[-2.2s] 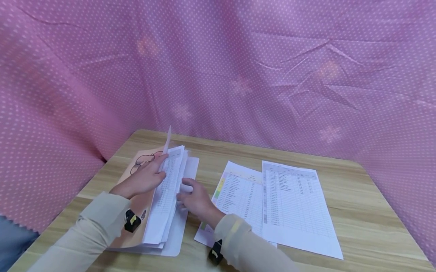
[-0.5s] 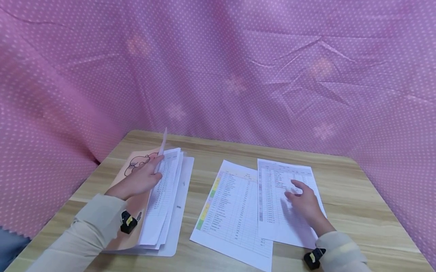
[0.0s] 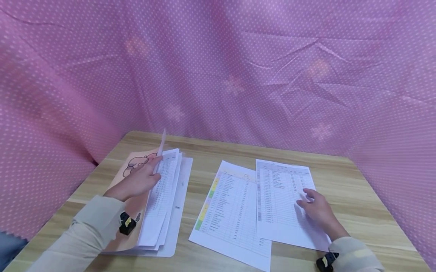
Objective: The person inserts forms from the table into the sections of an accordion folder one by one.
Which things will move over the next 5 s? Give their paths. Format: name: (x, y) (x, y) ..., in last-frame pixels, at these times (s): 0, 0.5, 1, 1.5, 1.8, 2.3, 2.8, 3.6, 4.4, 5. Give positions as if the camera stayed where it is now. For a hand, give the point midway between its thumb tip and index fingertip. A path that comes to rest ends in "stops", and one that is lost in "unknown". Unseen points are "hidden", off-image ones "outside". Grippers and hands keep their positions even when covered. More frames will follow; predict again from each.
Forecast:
white form with grey table: (290, 201) (290, 200) (290, 201) (290, 201) (290, 201) (290, 201) (287, 198) (282, 189) (272, 187) (259, 190)
right hand: (297, 195) (309, 200) (310, 201) (309, 201) (309, 203) (311, 202) (311, 198) (308, 191) (298, 188) (283, 186)

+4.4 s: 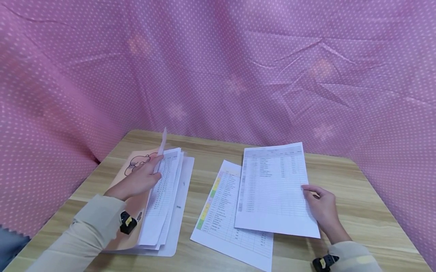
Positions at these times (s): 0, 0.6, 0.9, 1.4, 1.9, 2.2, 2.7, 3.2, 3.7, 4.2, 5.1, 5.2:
white form with grey table: (275, 187) (262, 190) (252, 194) (243, 199) (232, 203) (227, 204) (222, 203) (213, 203) (207, 200) (200, 196) (191, 192) (190, 192)
right hand: (300, 188) (285, 186) (277, 187) (268, 189) (256, 189) (251, 189) (245, 188) (236, 186) (231, 185) (226, 183) (215, 181) (214, 181)

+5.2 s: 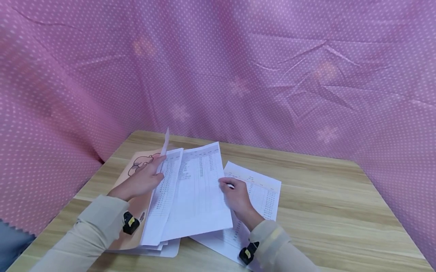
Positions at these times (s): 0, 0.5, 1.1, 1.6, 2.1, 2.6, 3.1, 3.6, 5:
white form with grey table: (192, 193) (187, 192) (184, 194) (179, 196) (177, 197) (175, 196) (174, 197) (173, 194) hidden
right hand: (217, 182) (210, 184) (195, 192) (186, 192) (182, 187) (181, 186) (176, 187) (172, 187) (213, 186)

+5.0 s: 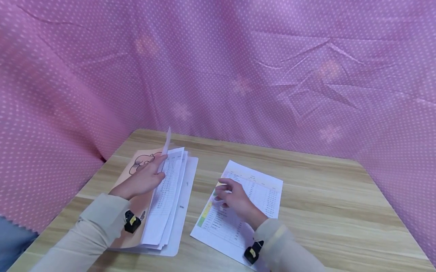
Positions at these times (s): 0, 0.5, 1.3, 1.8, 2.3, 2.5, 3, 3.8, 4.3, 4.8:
form with multicolored margin: (238, 211) (238, 211) (244, 216) (244, 215) (244, 215) (244, 215) (244, 215) (247, 217) (250, 218) (251, 220)
right hand: (215, 185) (235, 187) (254, 191) (263, 196) (271, 203) (270, 203) (278, 210) (275, 210) (276, 212) (275, 215)

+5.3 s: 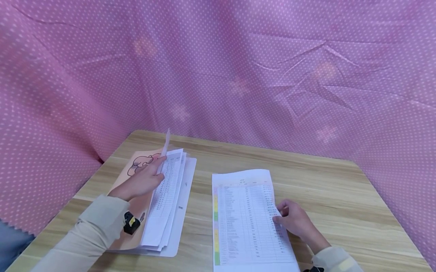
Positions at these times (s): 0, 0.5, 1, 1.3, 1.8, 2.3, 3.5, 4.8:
form with multicolored margin: (250, 221) (250, 223) (251, 221) (250, 215) (247, 208) (246, 204) (228, 206) (211, 204)
right hand: (273, 214) (275, 211) (276, 212) (273, 208) (272, 201) (271, 197) (253, 195) (236, 191)

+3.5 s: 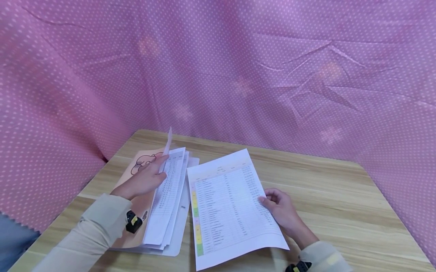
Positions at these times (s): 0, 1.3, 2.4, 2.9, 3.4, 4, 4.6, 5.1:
form with multicolored margin: (231, 207) (214, 204) (205, 197) (202, 195) (203, 197) (200, 195) (194, 191) (188, 190)
right hand: (256, 196) (239, 192) (230, 186) (228, 185) (231, 190) (229, 186) (224, 183) (216, 184)

